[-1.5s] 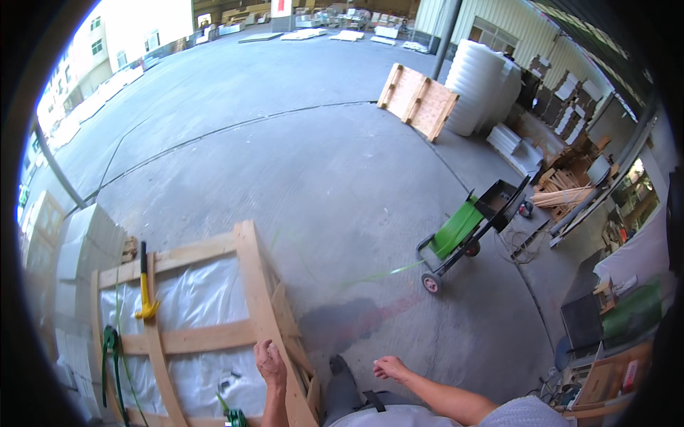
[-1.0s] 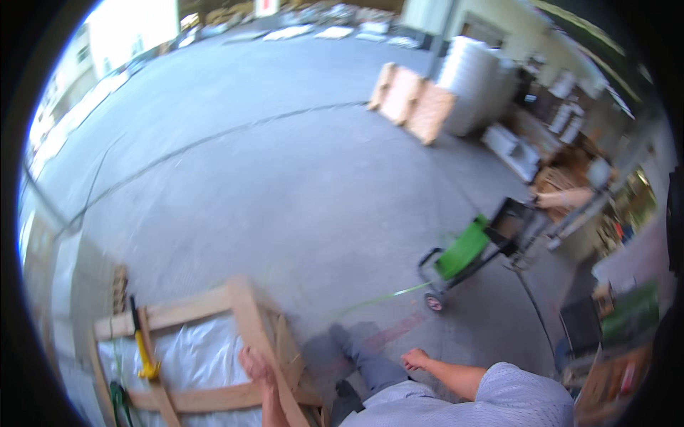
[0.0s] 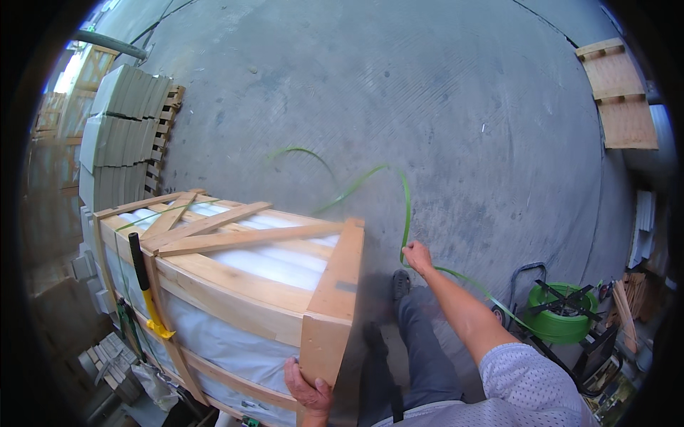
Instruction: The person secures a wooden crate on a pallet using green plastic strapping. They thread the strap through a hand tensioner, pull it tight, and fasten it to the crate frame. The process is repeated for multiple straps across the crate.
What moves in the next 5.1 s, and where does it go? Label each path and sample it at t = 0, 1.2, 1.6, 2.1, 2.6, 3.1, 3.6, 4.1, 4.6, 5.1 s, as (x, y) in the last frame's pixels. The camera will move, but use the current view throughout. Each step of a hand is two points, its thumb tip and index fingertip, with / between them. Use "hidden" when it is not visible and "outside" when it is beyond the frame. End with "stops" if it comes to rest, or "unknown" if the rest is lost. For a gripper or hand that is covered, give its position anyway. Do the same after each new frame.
long green plastic strap: (406, 203) (347, 186) (347, 186) (306, 155) (258, 149) (232, 189) (205, 213) (158, 237) (132, 273) (105, 322)
left hand: (321, 378)/(297, 364) (223, 290)/(209, 283) (218, 316)/(220, 318) (226, 333)/(222, 329) (244, 307)/(234, 300) (228, 298)/(232, 299) (230, 292)/(232, 291) (219, 282)/(220, 277) (198, 280)/(206, 271) (229, 290)/(232, 279)
right hand: (404, 250)/(410, 248) (371, 198)/(379, 206) (351, 189)/(364, 192) (341, 179)/(349, 180) (301, 160)/(302, 166) (293, 174)/(292, 177) (282, 224)/(279, 216) (247, 256)/(247, 251) (253, 283)/(246, 273) (136, 264)/(157, 289)

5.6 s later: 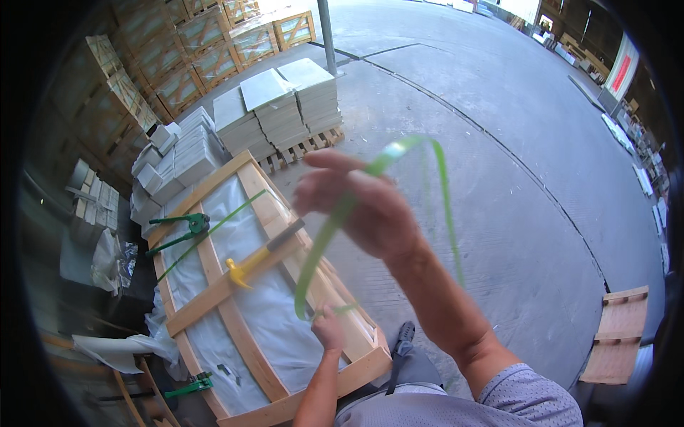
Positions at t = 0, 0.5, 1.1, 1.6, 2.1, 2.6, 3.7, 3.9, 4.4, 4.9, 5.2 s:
long green plastic strap: (333, 222) (326, 387) (336, 404) (288, 425) (213, 365) (216, 344) (272, 362) (275, 361) (204, 399) (208, 419) (223, 406)
left hand: (326, 308)/(327, 302) (310, 298)/(315, 291) (304, 299)/(309, 293) (312, 296)/(313, 291) (316, 298)/(321, 294) (303, 305)/(313, 301) (258, 381)/(271, 377) (282, 391)/(290, 387) outside (183, 423)/(185, 420) (197, 419)/(200, 416)
right hand: (361, 177)/(312, 162) (426, 408)/(403, 398) (441, 418)/(432, 422) outside outside (338, 332)/(336, 331) (280, 345)/(278, 348) (285, 341)/(280, 345) (284, 345)/(279, 352) (236, 376)/(236, 384) (212, 401)/(209, 394)

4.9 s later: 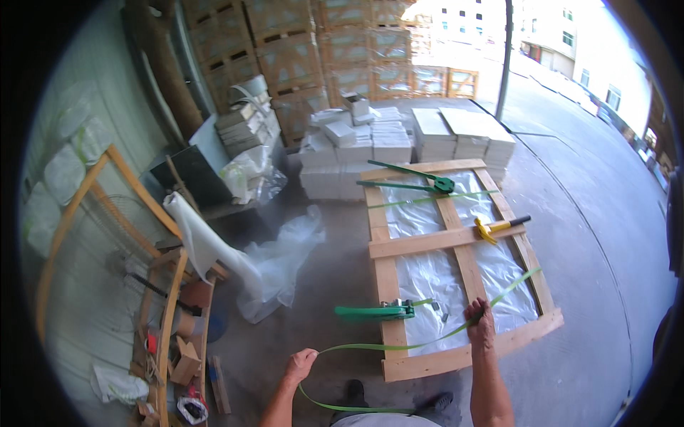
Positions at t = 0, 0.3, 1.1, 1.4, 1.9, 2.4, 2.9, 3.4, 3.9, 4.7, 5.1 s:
long green plastic strap: (401, 347) (421, 337) (434, 303) (421, 283) (421, 273) (434, 282) (418, 269) (407, 290) (410, 284) (413, 290) (417, 294)
green strap tensioner: (381, 313) (381, 313) (381, 313) (381, 313) (381, 313) (381, 313) (381, 313) (381, 313) (387, 317) (393, 321) (388, 324)
left hand: (315, 354)/(315, 352) (318, 358)/(322, 357) (409, 305)/(406, 313) (405, 285)/(399, 288) (405, 271)/(402, 277) (401, 283)/(396, 287) (389, 268)/(383, 271) (383, 292)/(376, 296) (384, 286)/(378, 292) (372, 306)/(370, 313) (373, 302)/(375, 310)
right hand: (484, 295)/(479, 303) (452, 314)/(441, 311) (371, 320)/(362, 321) (354, 372)/(355, 375) (338, 414)/(338, 416) (297, 393)/(296, 398) (282, 369)/(285, 372) (350, 346)/(351, 349) (382, 318)/(379, 328) (392, 326)/(383, 333) (387, 324)/(382, 335)

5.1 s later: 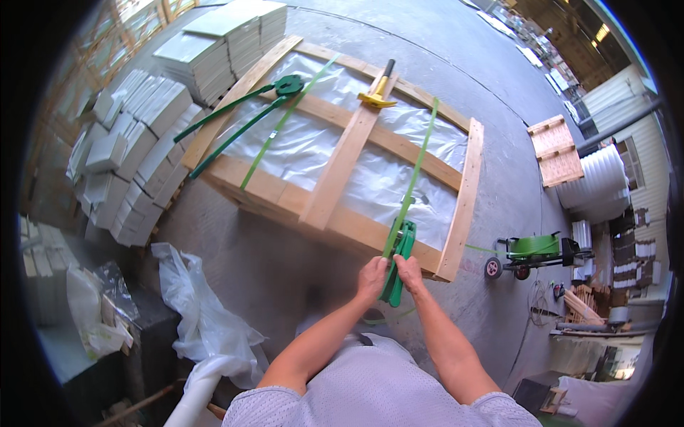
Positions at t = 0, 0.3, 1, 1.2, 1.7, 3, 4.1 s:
long green plastic strap: (404, 211) (401, 201) (397, 200) (397, 198) (396, 199) (390, 204) (396, 201)
left hand: (384, 259)/(386, 260) (376, 257)/(377, 263) (371, 251)/(371, 248) (369, 250)/(368, 245) (372, 249)/(372, 234) (370, 249)/(369, 238) (375, 247)/(375, 238)

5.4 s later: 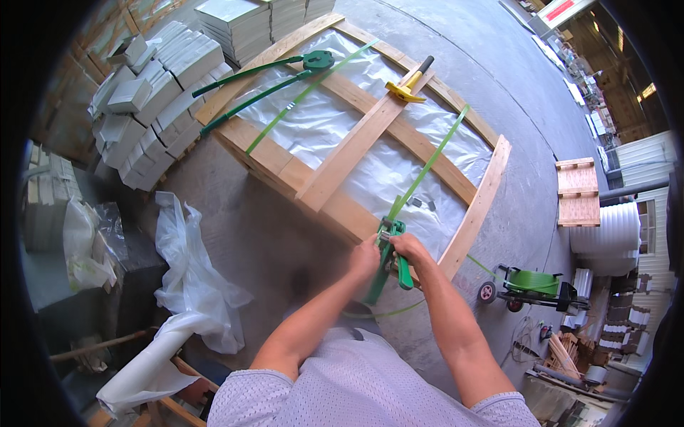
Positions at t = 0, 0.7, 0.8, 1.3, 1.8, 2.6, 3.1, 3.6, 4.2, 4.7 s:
long green plastic strap: (405, 199) (407, 204) (409, 201) (412, 196) (423, 177) (414, 183) (415, 179) (414, 183) (414, 186) (419, 182)
green strap tensioner: (390, 253) (392, 250) (392, 247) (388, 247) (386, 241) (391, 235) stops
left hand: (374, 245)/(377, 236) (378, 257)/(380, 248) (379, 259)/(379, 246) (371, 271)/(370, 249) (368, 265)/(358, 250) (371, 262)/(362, 257) (369, 258)/(359, 257) (376, 260)/(366, 258) (379, 266)/(372, 268) (379, 261)/(371, 263)
right hand: (390, 242)/(393, 251) (391, 236)/(390, 246) (393, 239)/(391, 248) (381, 265)/(394, 258) (417, 209)/(420, 208) (394, 243)/(396, 235) (403, 239)/(403, 232) (399, 245)/(398, 243) (402, 246)/(401, 244) (434, 202)/(432, 201)

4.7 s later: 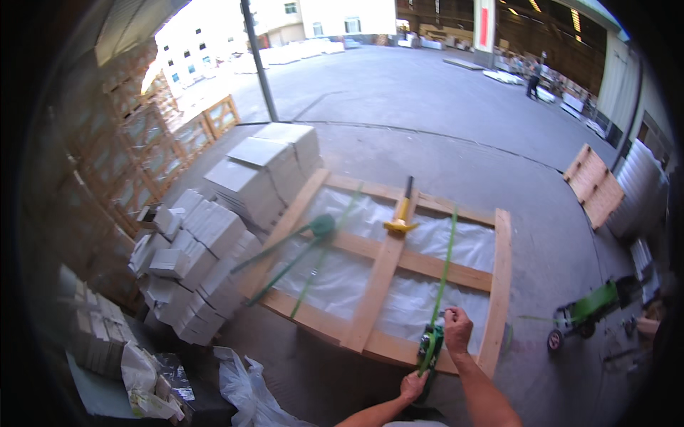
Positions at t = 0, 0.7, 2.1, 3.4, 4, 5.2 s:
small metal strap seal: hidden hidden hidden (451, 311) (457, 313) (434, 319)
left hand: (428, 371)/(423, 374) (427, 374)/(421, 380) (429, 372)/(427, 383) (405, 385)/(401, 379) (414, 324)/(415, 327) (424, 324)/(425, 330)
right hand: (448, 312)/(448, 312) (449, 298)/(449, 300) (453, 285)/(454, 286) (449, 315)/(454, 309) (461, 313)/(456, 314) (436, 314)/(432, 317)

